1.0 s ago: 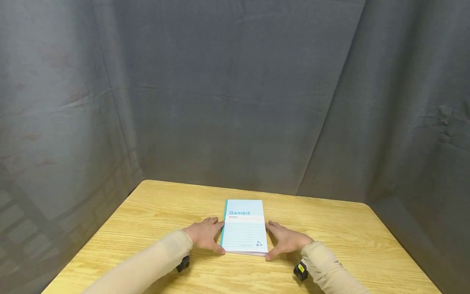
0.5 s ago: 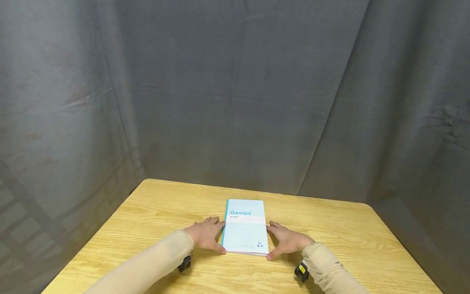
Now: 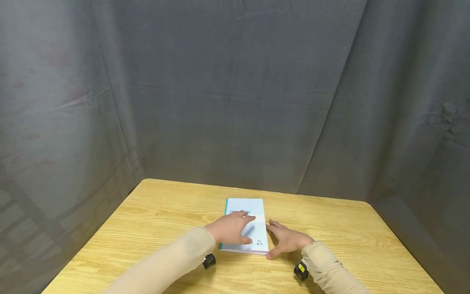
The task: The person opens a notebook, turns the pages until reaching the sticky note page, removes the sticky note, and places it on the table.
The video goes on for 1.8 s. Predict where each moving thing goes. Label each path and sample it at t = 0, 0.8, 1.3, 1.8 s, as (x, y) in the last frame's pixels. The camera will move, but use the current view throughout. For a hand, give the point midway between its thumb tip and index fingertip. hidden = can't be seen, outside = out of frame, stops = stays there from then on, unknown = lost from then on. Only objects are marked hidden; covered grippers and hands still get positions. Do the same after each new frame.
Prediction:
left hand: (255, 233) (269, 254) (268, 239) (252, 219)

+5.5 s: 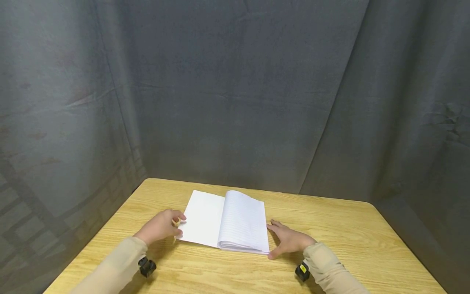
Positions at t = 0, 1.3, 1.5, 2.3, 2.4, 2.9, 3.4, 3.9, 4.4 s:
left hand: (184, 230) (249, 227) (249, 236) (248, 251) (248, 252) (248, 250) (249, 242) (247, 241) (239, 225)

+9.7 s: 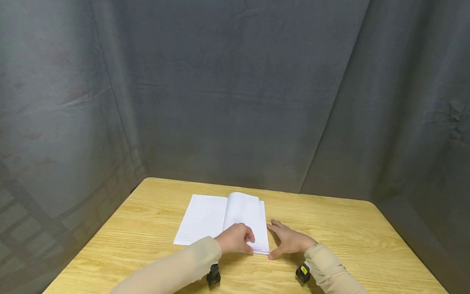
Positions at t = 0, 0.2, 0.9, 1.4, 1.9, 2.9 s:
left hand: (255, 252) (256, 252) (255, 241) (252, 245) (247, 229) (198, 221)

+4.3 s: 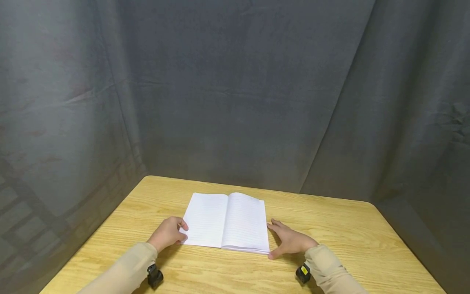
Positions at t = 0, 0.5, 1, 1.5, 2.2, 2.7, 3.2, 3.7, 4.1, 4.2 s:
left hand: (186, 239) (187, 238) (186, 239) (186, 237) (242, 218) (254, 241) (253, 248) (253, 249) (255, 235) (256, 233)

